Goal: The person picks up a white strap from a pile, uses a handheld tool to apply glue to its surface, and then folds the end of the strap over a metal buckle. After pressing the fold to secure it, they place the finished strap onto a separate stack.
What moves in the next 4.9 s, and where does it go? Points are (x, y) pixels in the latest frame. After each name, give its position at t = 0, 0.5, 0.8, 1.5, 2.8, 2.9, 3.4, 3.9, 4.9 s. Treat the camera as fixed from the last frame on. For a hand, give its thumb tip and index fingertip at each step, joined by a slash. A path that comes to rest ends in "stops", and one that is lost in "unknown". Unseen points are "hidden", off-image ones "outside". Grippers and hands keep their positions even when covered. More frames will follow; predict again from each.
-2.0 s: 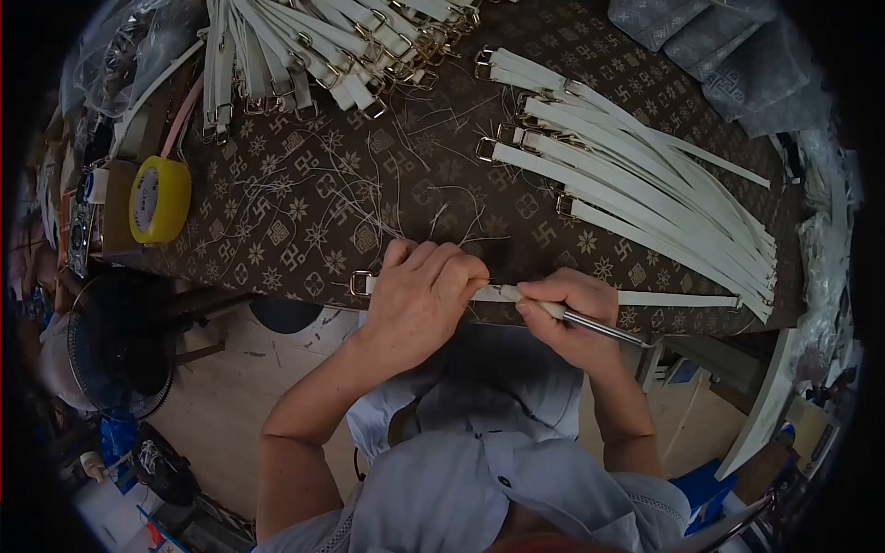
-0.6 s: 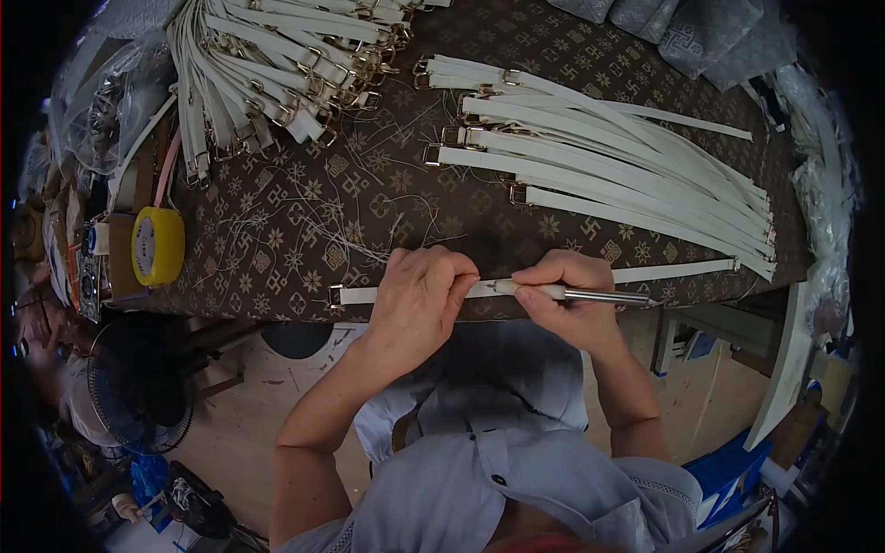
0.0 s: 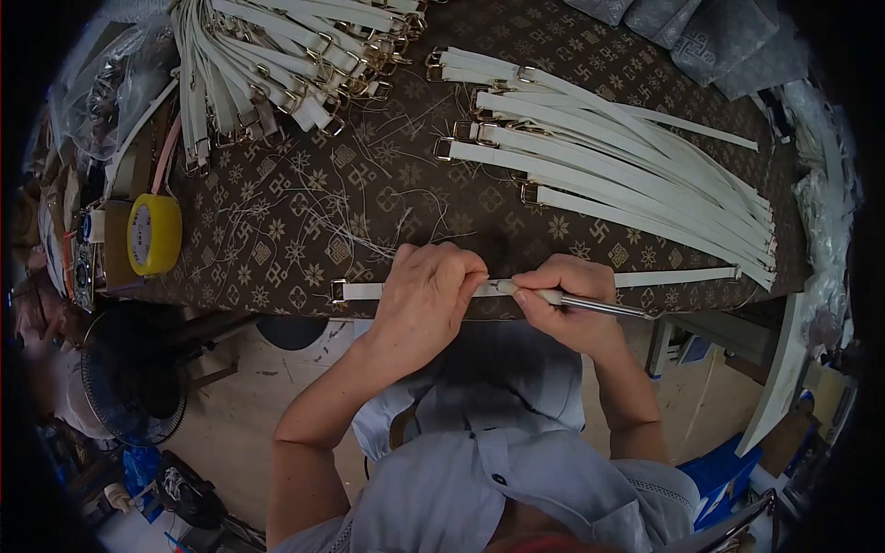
pen-like metal tool with white tip: (570, 300) (568, 300) (567, 300) (581, 290) (736, 358) (735, 355) (740, 365) (751, 381) hidden
white strap with gold buckles: (509, 286) (507, 287) (507, 287) (521, 287) (553, 272) (553, 271) (528, 243) (710, 188) hidden
right hand: (517, 295)/(521, 282) (514, 295)/(519, 280) (515, 294)/(519, 281) (531, 289)/(532, 277) (740, 353)/(730, 333) (738, 349)/(728, 330) (744, 359)/(735, 339) (753, 374)/(748, 358) (734, 268)/(731, 244)

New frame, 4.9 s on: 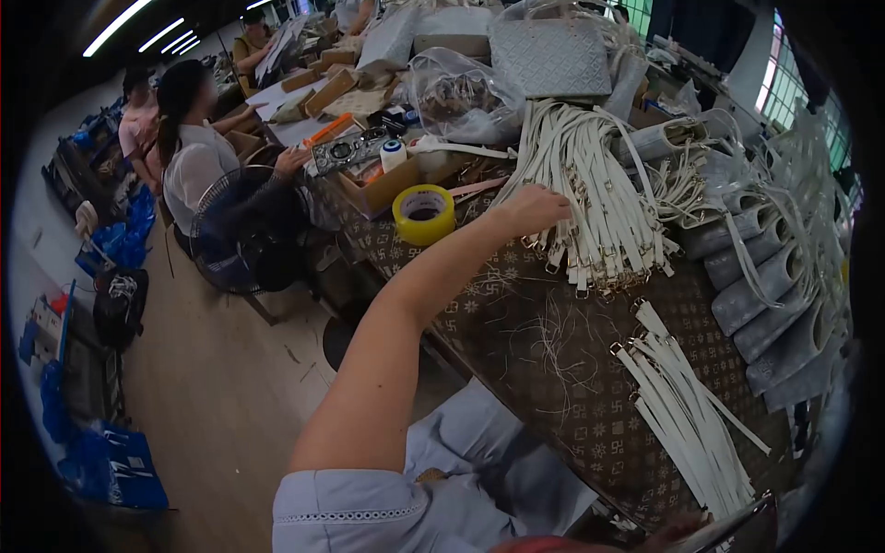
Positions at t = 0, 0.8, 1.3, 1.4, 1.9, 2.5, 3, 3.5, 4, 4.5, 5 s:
pen-like metal tool with white tip: hidden (702, 506) (726, 527) (733, 534) (704, 519) (669, 467) (658, 472) (648, 471) stops
white strap with gold buckles: hidden (593, 381) (592, 420) (609, 428) (566, 409) (598, 408) (604, 411) (596, 410) stops
left hand: (553, 220)/(562, 213) (645, 451)/(652, 442) (646, 490)/(643, 476) (608, 432)/(604, 419) (545, 347)/(543, 332) (613, 447)/(626, 428) (613, 437)/(622, 430) stops
right hand: (713, 480)/(717, 467) (705, 494)/(719, 479) (742, 506)/(737, 501) (746, 519)/(740, 516) (715, 505)/(718, 498) (663, 449)/(663, 444) (639, 459)/(649, 451) (627, 455)/(637, 451) stops

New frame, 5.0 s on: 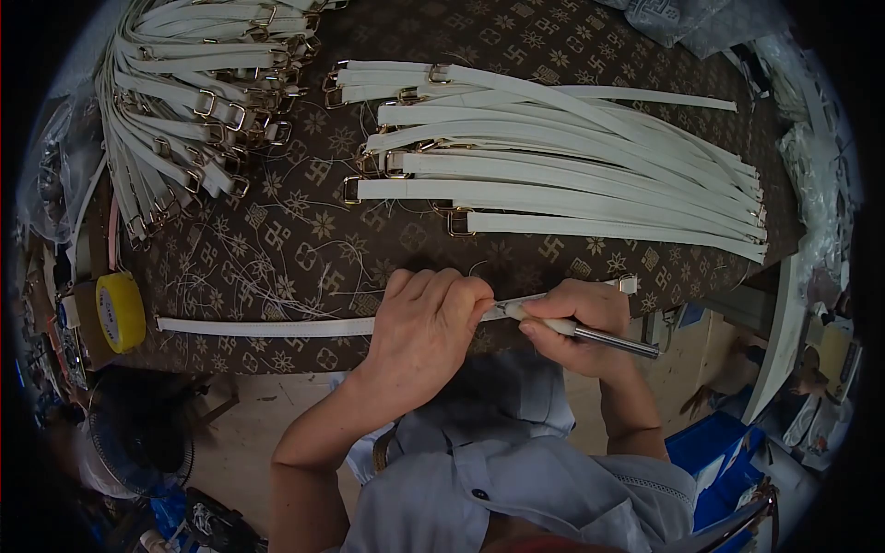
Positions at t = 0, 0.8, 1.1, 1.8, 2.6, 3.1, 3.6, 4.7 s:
pen-like metal tool with white tip: (577, 330) (597, 324) (593, 331) (563, 329) (560, 328) (570, 326) (566, 329) (560, 328)
left hand: (477, 303)/(478, 294) (478, 351)/(441, 301) (463, 329)/(460, 318) (460, 316)/(453, 307) (458, 319)/(452, 308) (275, 262)/(259, 239) (456, 317)/(457, 308) (448, 309)/(447, 305)
right hand: (521, 327)/(532, 311) (538, 324)/(548, 303) (533, 331)/(542, 312) (504, 329)/(514, 312) (503, 329)/(512, 310) (513, 327)/(519, 307) (510, 328)/(519, 311) (502, 327)/(512, 310)

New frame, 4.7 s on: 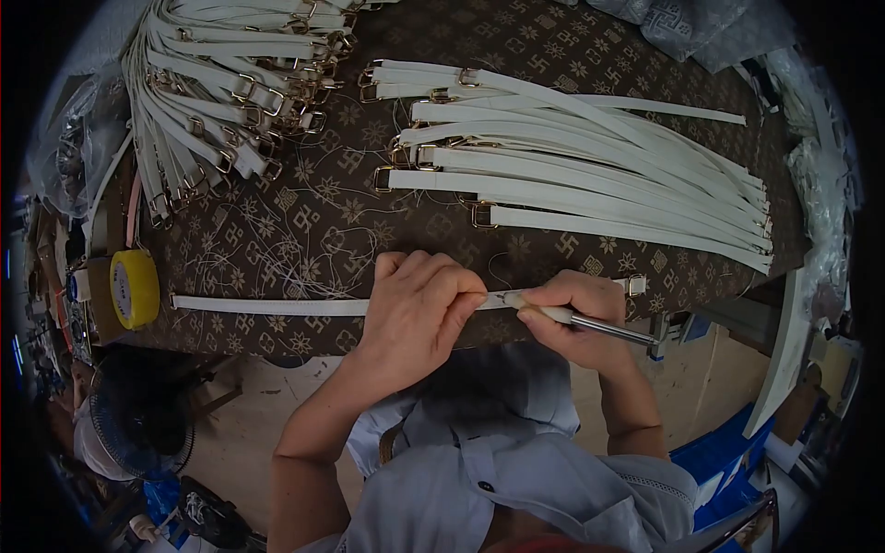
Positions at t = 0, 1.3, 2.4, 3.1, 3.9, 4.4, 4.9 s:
pen-like metal tool with white tip: (574, 318) (701, 328) (628, 302) (626, 296) (582, 316) (577, 315) (575, 315)
white strap with gold buckles: (407, 304) (409, 305) (428, 303) (417, 295) (418, 294) (408, 293) (407, 293)
left hand: (470, 295)/(469, 291) (419, 317)/(422, 293) (516, 301)/(503, 285) (503, 304)/(505, 269) (485, 289)/(485, 281) (482, 289)/(482, 281) unknown
right hand: (520, 316)/(530, 299) (688, 309)/(679, 290) (588, 284)/(592, 269) (590, 277)/(592, 263) (530, 316)/(537, 302) (526, 309)/(534, 297) (524, 309)/(531, 295)

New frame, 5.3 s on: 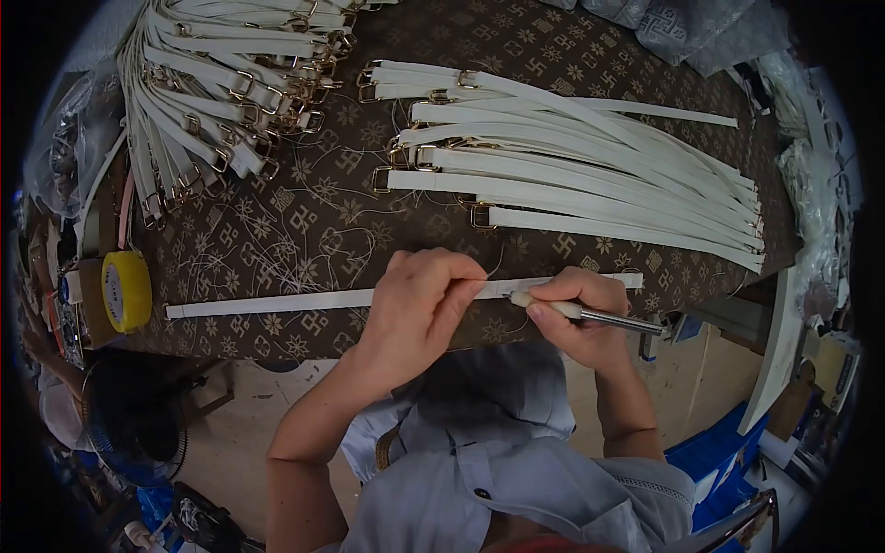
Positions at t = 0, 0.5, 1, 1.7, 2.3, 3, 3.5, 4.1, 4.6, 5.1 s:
pen-like metal tool with white tip: (579, 312) (577, 314) (574, 313) (571, 313) (577, 314) (571, 314) (596, 307) (616, 299) (621, 298) (601, 311)
white strap with gold buckles: (404, 294) (407, 295) (404, 296) (402, 296) (405, 296) (401, 296) (406, 296) (430, 296) (436, 298) (424, 294)
left hand: (473, 287)/(470, 278) (464, 278)/(460, 272) (463, 277)/(458, 271) (466, 281)/(462, 273) (463, 276)/(459, 269) (465, 278)/(460, 272) (376, 243)/(342, 203) (511, 341)/(510, 327) (512, 343)/(517, 333) (495, 288)/(484, 275)
right hand: (528, 309)/(534, 294) (526, 312)/(533, 300) (522, 313)/(529, 298) (519, 310)/(526, 296) (525, 310)/(530, 296) (520, 314)/(526, 295) (543, 308)/(549, 291) (570, 296)/(570, 282) (576, 294)/(574, 278) (551, 308)/(556, 294)

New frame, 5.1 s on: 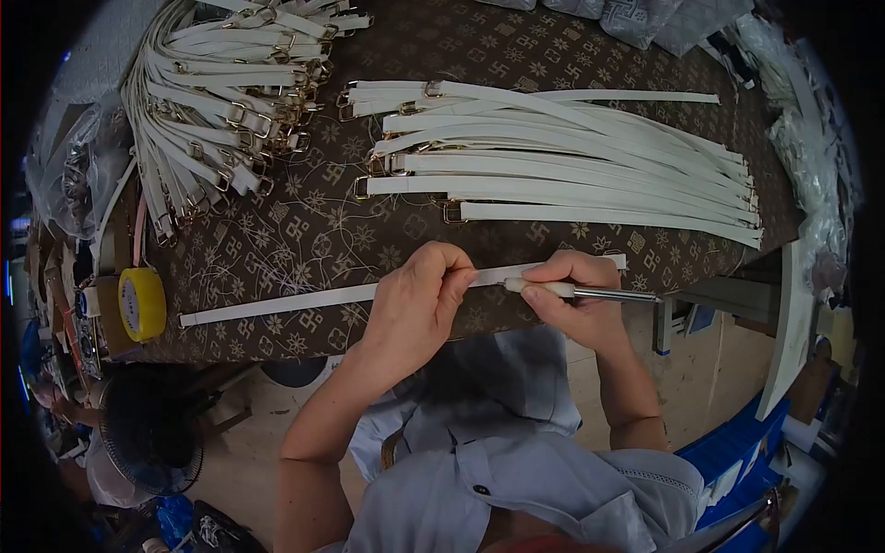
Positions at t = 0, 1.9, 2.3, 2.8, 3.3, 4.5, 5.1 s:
pen-like metal tool with white tip: (575, 292) (564, 292) (574, 286) (579, 280) (584, 279) (664, 278) (702, 306)
white strap with gold buckles: (402, 286) (396, 286) (395, 288) (387, 291) (354, 297) (371, 282) (433, 256)
left hand: (469, 276)/(456, 265) (467, 268)/(453, 264) (424, 246)/(420, 244) (386, 308)/(377, 282) (318, 313)/(296, 270) (214, 339)/(226, 333) (217, 334)/(229, 332)
right hand: (525, 292)/(529, 278) (515, 292)/(519, 279) (523, 287)/(528, 275) (530, 281)/(532, 272) (539, 278)/(541, 268) (636, 259)/(633, 250) (686, 288)/(678, 275)

